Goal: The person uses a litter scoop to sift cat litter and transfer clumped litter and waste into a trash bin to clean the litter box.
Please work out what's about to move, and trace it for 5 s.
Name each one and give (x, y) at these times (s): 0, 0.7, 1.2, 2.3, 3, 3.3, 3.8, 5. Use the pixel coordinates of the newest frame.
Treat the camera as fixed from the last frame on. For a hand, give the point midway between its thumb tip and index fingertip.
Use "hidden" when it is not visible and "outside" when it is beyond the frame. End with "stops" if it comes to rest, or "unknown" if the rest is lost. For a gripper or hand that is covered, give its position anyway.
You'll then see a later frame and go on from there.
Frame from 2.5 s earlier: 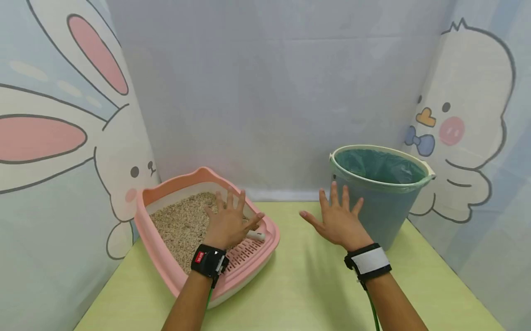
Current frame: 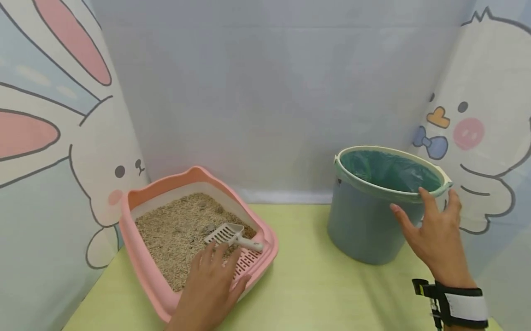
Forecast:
white slotted litter scoop: (231, 237) (220, 250) (202, 260) (201, 261) (201, 260) (203, 258) (204, 250) (205, 252)
blue trash bin with green liner: (385, 204) (385, 204) (384, 203) (348, 214) (332, 217) (331, 217) (333, 216) (336, 213)

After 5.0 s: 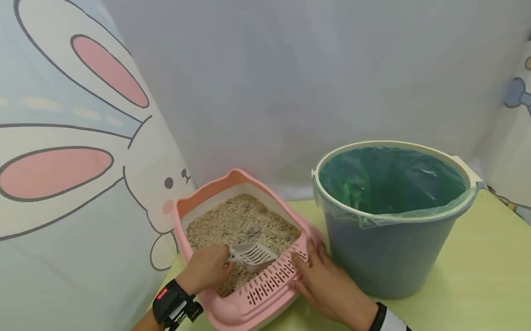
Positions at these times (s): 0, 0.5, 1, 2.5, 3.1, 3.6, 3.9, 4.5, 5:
white slotted litter scoop: (251, 255) (254, 249) (230, 245) (227, 251) (234, 248) (235, 245) (237, 243) (241, 242) (251, 234)
left hand: (237, 264) (241, 257) (214, 253) (212, 252) (219, 248) (223, 247) (225, 247) (229, 244) (240, 241)

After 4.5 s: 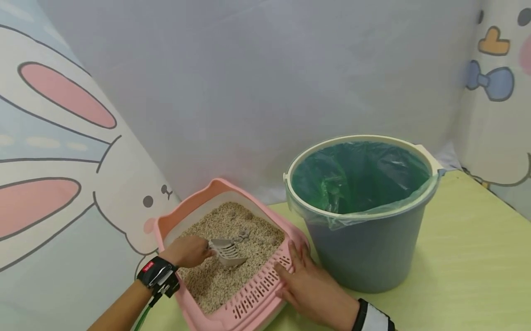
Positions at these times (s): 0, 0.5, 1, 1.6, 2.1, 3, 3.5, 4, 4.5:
white slotted litter scoop: (226, 252) (236, 243) (242, 238) (245, 230) (245, 226) (229, 224) (219, 221) (220, 225) (220, 227)
grey litter clump: (243, 234) (243, 234) (254, 232) (254, 226) (254, 218) (240, 215) (229, 219) (218, 222) (216, 223)
left hand: (214, 256) (225, 251) (230, 246) (235, 241) (237, 237) (218, 242) (208, 243) stops

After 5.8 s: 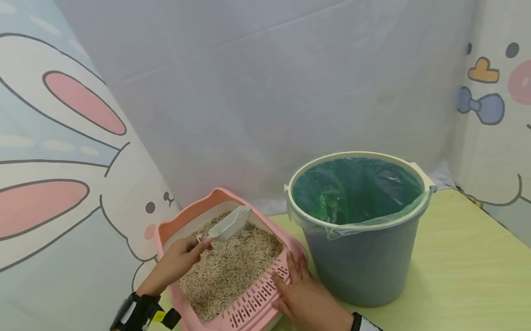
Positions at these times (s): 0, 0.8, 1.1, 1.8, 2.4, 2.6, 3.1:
white slotted litter scoop: (228, 226) (249, 194) (279, 178) (332, 195) (336, 205) (335, 199) (337, 185)
grey litter clump: hidden (250, 193) (277, 179) (333, 202) (333, 221) hidden hidden
left hand: (217, 244) (232, 213) (259, 195) (307, 202) (314, 199) (313, 187) (311, 180)

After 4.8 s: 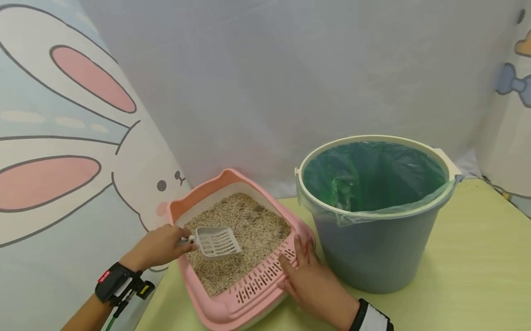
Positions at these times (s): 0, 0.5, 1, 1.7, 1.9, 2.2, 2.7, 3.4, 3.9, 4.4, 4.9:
white slotted litter scoop: hidden (223, 263) (225, 262) (232, 257) (235, 256) (236, 254) (236, 254) (238, 252) (241, 248) (248, 243) (255, 237)

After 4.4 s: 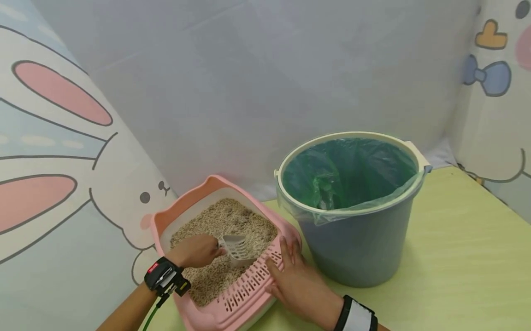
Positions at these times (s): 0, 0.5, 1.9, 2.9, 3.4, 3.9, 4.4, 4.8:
white slotted litter scoop: (236, 248) (242, 242) (248, 230) (226, 228) (215, 220) (216, 221) (221, 221) (217, 219)
left hand: (224, 256) (230, 250) (238, 245) (212, 249) (199, 247) (200, 244) (205, 243) (201, 239)

